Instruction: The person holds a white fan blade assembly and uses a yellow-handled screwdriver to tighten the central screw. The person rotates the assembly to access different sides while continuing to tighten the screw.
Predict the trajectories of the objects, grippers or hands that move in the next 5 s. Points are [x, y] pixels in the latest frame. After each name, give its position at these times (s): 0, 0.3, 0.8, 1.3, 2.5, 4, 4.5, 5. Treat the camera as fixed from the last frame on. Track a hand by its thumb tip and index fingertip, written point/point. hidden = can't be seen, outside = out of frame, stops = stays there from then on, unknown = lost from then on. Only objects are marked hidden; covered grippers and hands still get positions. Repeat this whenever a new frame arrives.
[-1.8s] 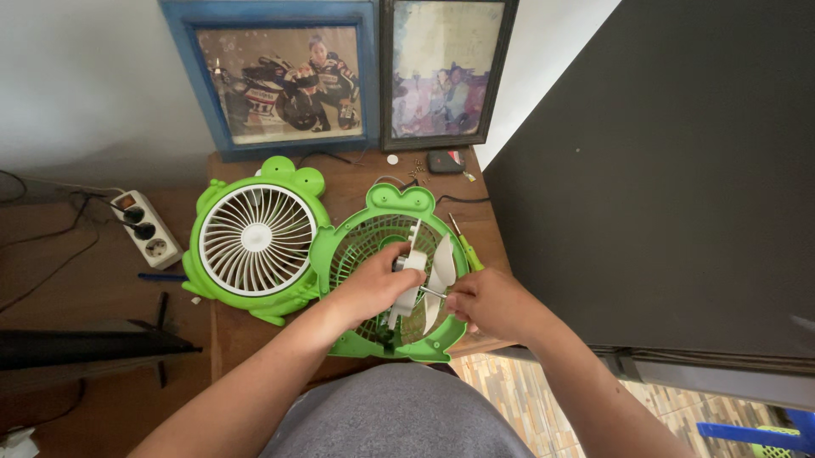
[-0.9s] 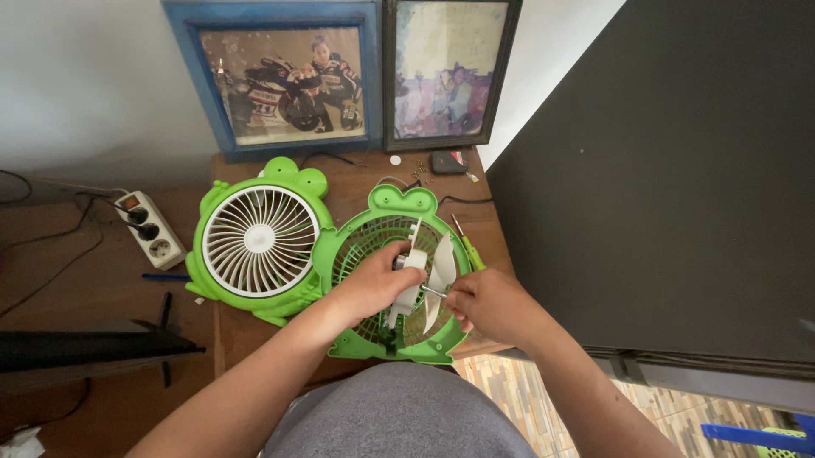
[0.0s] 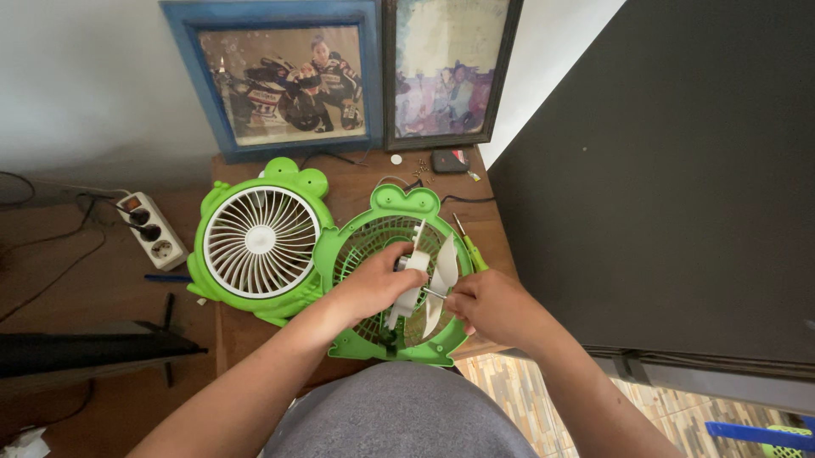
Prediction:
yellow and black screwdriver: [437, 294] [438, 294] [437, 294] [436, 292] [434, 295] [424, 297] [559, 340] [565, 346]
left hand: [421, 277]/[421, 251] [420, 278]/[420, 253] [421, 276]/[419, 251] [419, 275]/[419, 251] [414, 276]/[417, 255] [390, 255]/[415, 250] [401, 268]/[417, 251] [409, 273]/[418, 252]

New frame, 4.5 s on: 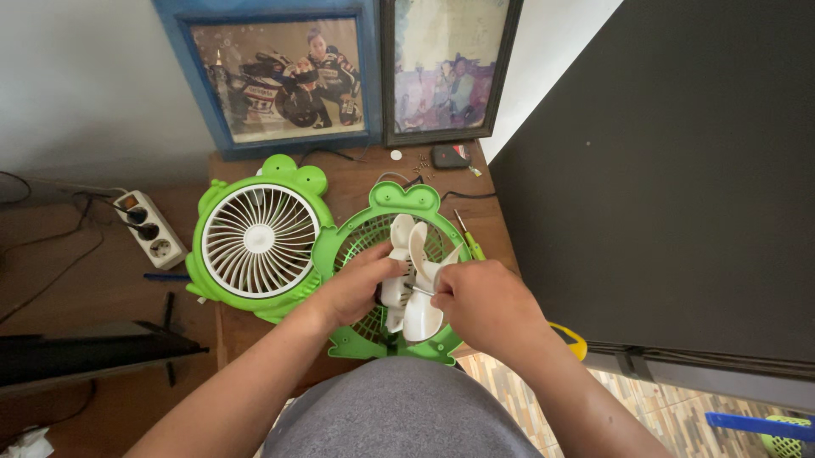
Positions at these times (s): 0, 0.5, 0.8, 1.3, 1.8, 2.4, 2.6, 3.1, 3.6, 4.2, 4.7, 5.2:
yellow and black screwdriver: [560, 337] [567, 344] [558, 327] [557, 317] [562, 320] [565, 326] [557, 320] [562, 328] [557, 322] [560, 329] stops
left hand: [402, 266]/[418, 249] [410, 272]/[418, 250] [414, 270]/[416, 249] [418, 272]/[417, 251] [419, 276]/[416, 252] [420, 274]/[415, 250] [419, 273]/[416, 252] [418, 274]/[414, 249] [414, 271]/[412, 251] [407, 268]/[414, 255] [413, 273]/[414, 251] [415, 273]/[412, 251]

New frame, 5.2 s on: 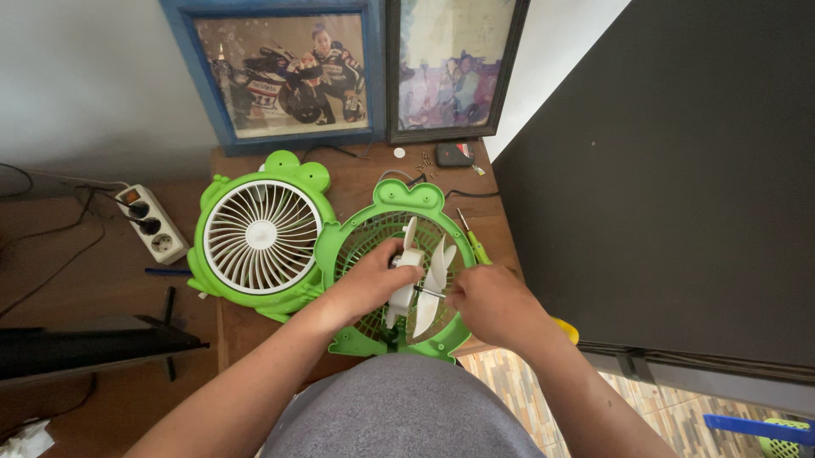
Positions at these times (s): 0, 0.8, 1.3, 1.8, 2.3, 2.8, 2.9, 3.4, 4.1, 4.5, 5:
yellow and black screwdriver: [564, 331] [559, 319] [560, 326] [563, 327] [435, 283] [512, 329] [510, 333] [511, 330] [515, 324] [518, 323] [525, 322]
left hand: [418, 272]/[415, 250] [419, 273]/[416, 250] [417, 269]/[415, 252] [412, 263]/[414, 249] [410, 258]/[411, 249] [413, 256]/[415, 250] [411, 255]/[415, 249] [410, 255]/[418, 248] [416, 253]/[422, 245] [421, 264]/[422, 248] [417, 263]/[418, 244]
right hand: [450, 298]/[460, 301] [446, 294]/[457, 295] [443, 298]/[451, 297] [444, 294]/[456, 303] [424, 291]/[427, 280] [423, 284]/[426, 276] [422, 284]/[424, 279] [422, 276]/[427, 275] [428, 271]/[436, 271] [428, 272]/[438, 273] [431, 271]/[431, 275]

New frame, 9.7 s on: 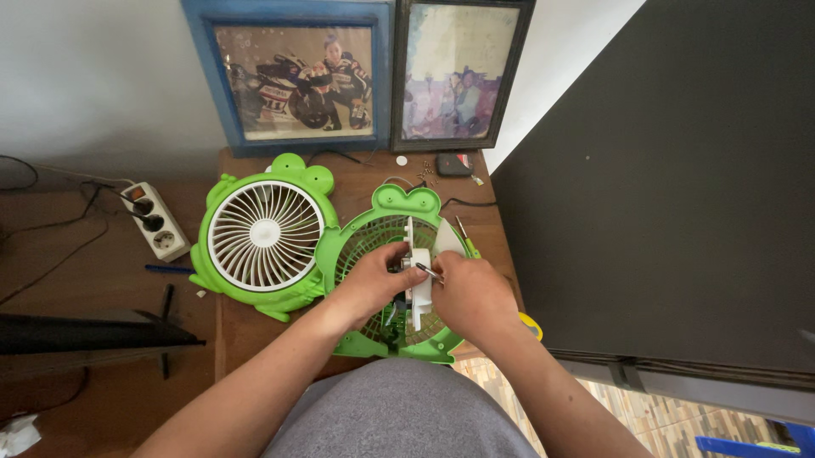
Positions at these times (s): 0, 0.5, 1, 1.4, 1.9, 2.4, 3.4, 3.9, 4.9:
white fan blade and motor assembly: [420, 276] [421, 277] [421, 278] [421, 278] [421, 278] [422, 279] [422, 273] [405, 256] [379, 254]
yellow and black screwdriver: [528, 326] [529, 329] [530, 326] [532, 326] [532, 326] [534, 327] [546, 318] [550, 322] [523, 266]
long metal screw: hidden hidden hidden hidden hidden hidden hidden [512, 236] [438, 157]
left hand: [422, 273]/[413, 246] [425, 276]/[421, 250] [424, 274]/[418, 249] [426, 276]/[422, 251] [425, 276]/[419, 252] [425, 277]/[420, 252] [424, 273]/[412, 244] [379, 237]/[401, 234] [346, 241]/[394, 233]
right hand: [437, 280]/[440, 275] [439, 282]/[441, 281] [439, 282]/[438, 273] [440, 277]/[440, 282] [442, 281]/[442, 277] [445, 286]/[447, 284] [460, 286]/[464, 282] [495, 259]/[498, 261] [444, 172]/[450, 172]

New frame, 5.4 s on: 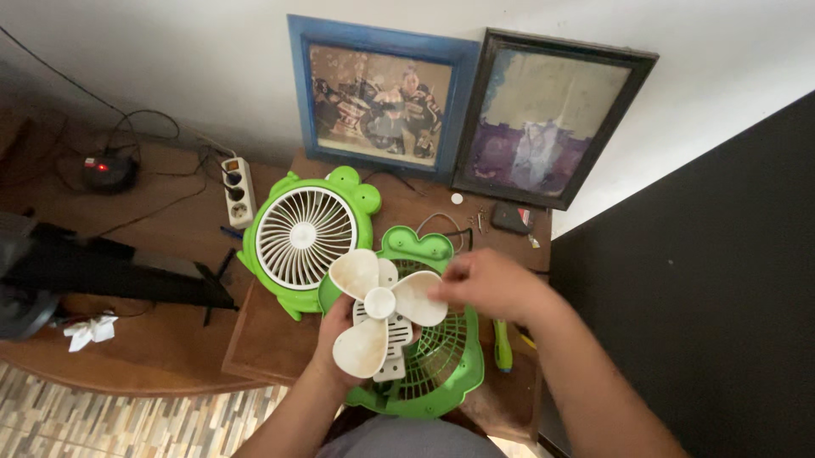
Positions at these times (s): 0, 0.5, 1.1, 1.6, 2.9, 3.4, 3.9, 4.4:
white fan blade and motor assembly: [379, 312] [369, 331] [358, 328] [367, 341] [378, 336] [378, 338] [377, 331] [376, 327]
yellow and black screwdriver: [527, 341] [527, 341] [491, 442] outside [306, 431] [268, 429] [188, 420] [214, 402]
left hand: [354, 283]/[395, 280] [346, 291]/[395, 299] [335, 284]/[387, 303] [350, 292]/[398, 310] [368, 290]/[408, 311] [369, 288]/[405, 309] [363, 282]/[396, 301] [361, 281]/[395, 298]
right hand: [435, 296]/[446, 293] [428, 282]/[428, 281] outside/[495, 396] outside [378, 420]/[411, 384] [357, 412]/[385, 359] [337, 390]/[332, 325] [351, 389]/[352, 325]

